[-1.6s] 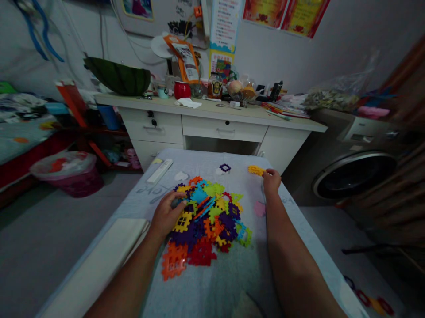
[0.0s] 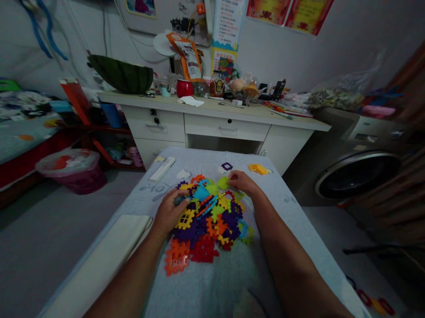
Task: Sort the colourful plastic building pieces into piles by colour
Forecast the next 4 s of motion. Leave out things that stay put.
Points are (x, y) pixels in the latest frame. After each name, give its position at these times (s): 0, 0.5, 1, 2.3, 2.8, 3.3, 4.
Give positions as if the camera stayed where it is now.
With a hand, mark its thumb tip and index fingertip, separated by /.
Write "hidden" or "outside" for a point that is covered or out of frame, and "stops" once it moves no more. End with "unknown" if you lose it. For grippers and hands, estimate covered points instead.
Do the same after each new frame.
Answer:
lime green building piece: (223, 183) (266, 175) (266, 187) stops
purple frame piece: hidden hidden hidden hidden (235, 210) (237, 208) (242, 202)
right hand: (227, 183)/(230, 181) (269, 177)/(267, 175) (266, 191)/(270, 183) (273, 190)/(273, 187) (276, 193)/(274, 188) (236, 217)/(231, 202) (241, 212)/(235, 200)

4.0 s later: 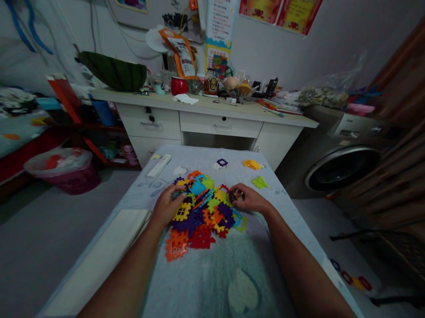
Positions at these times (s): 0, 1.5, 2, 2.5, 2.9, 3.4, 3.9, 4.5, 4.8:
lime green building piece: (209, 184) (209, 184) (229, 171) (255, 180) (256, 181) (258, 182) hidden hidden hidden
lime green building piece: hidden hidden (220, 195) (220, 195) (220, 195) (221, 195) (258, 180) stops
purple frame piece: (236, 194) (224, 163) stops
right hand: (235, 203)/(230, 193) (213, 181)/(211, 178) (234, 171)/(233, 168) (262, 181)/(257, 178) (260, 186)/(256, 181) (224, 204)/(224, 194) (257, 182)/(259, 175) (260, 186)/(258, 180) (236, 204)/(231, 193)

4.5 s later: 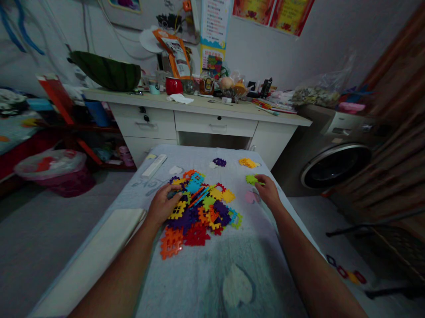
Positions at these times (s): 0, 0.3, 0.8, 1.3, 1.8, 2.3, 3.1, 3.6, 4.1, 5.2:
red square frame piece: hidden hidden hidden (238, 166) (225, 194) stops
yellow square piece: (228, 196) (228, 196) (233, 185) (225, 187) (227, 193) (227, 186) (258, 162) (256, 162) (254, 163) (257, 156)
yellow building piece: (216, 193) (216, 193) (222, 186) (245, 166) (225, 187) stops
right hand: (256, 183)/(254, 178) (232, 202)/(227, 191) (240, 184)/(237, 186) (248, 165)/(250, 170) (226, 186)/(230, 191) (230, 188)/(228, 188) (258, 160)/(258, 161) unknown

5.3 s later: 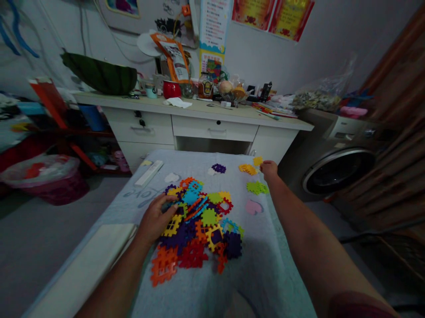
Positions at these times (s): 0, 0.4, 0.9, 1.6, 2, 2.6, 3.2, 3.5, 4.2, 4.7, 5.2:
red square frame piece: (225, 206) (225, 206) (225, 206) (225, 206) (225, 206) (225, 206) (228, 207) (235, 205) (261, 213) (265, 213) (268, 213)
yellow square piece: (258, 161) (251, 168) stops
lime green building piece: (215, 198) (215, 198) (215, 198) (213, 198) (223, 190) (255, 188) stops
right hand: (259, 164)/(260, 161) (255, 162)/(256, 163) (251, 186)/(254, 177) (216, 204)/(214, 197) (229, 191)/(225, 190) (264, 195)/(259, 194) (230, 209)/(229, 199) (240, 203)/(240, 200) (260, 218)/(259, 205) (257, 217)/(253, 206) (245, 222)/(243, 216)

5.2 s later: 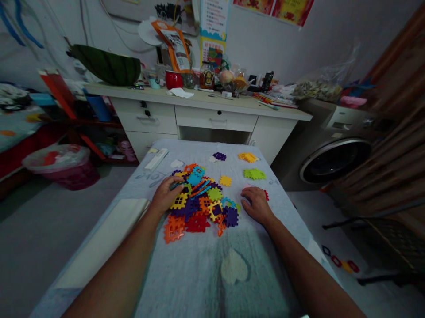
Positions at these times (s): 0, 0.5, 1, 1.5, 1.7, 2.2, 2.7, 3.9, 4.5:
purple square piece: (230, 216) (229, 212) (228, 169) (215, 157) (219, 157) stops
light blue lattice piece: (198, 172) (198, 172) (198, 172) (198, 172) (198, 172) (198, 172) (205, 175) (257, 211) (255, 211)
left hand: (183, 186)/(183, 182) (182, 186)/(182, 182) (182, 186)/(183, 182) (182, 183)/(182, 180) (178, 179)/(180, 178) (180, 178)/(184, 178) (185, 186)/(185, 180) stops
right hand: (242, 201)/(240, 196) (229, 222)/(225, 206) (225, 175)/(225, 164) (210, 160)/(212, 154) (198, 166)/(195, 160) (197, 172)/(191, 166) (201, 176)/(201, 176) (264, 200)/(260, 192) (253, 217)/(254, 204)

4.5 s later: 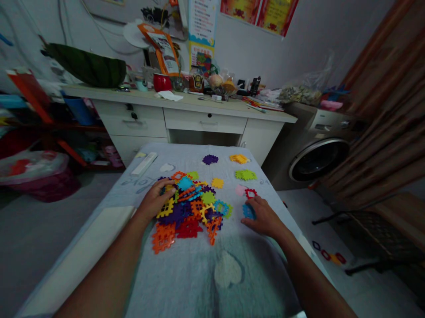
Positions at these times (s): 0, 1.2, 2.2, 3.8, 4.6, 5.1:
light blue lattice piece: (248, 211) (252, 199) (261, 215) stops
right hand: (245, 218)/(246, 205) (256, 206)/(252, 197) (242, 183)/(251, 168) (236, 166)/(240, 163) (241, 179)/(244, 165) (252, 196)/(249, 187)

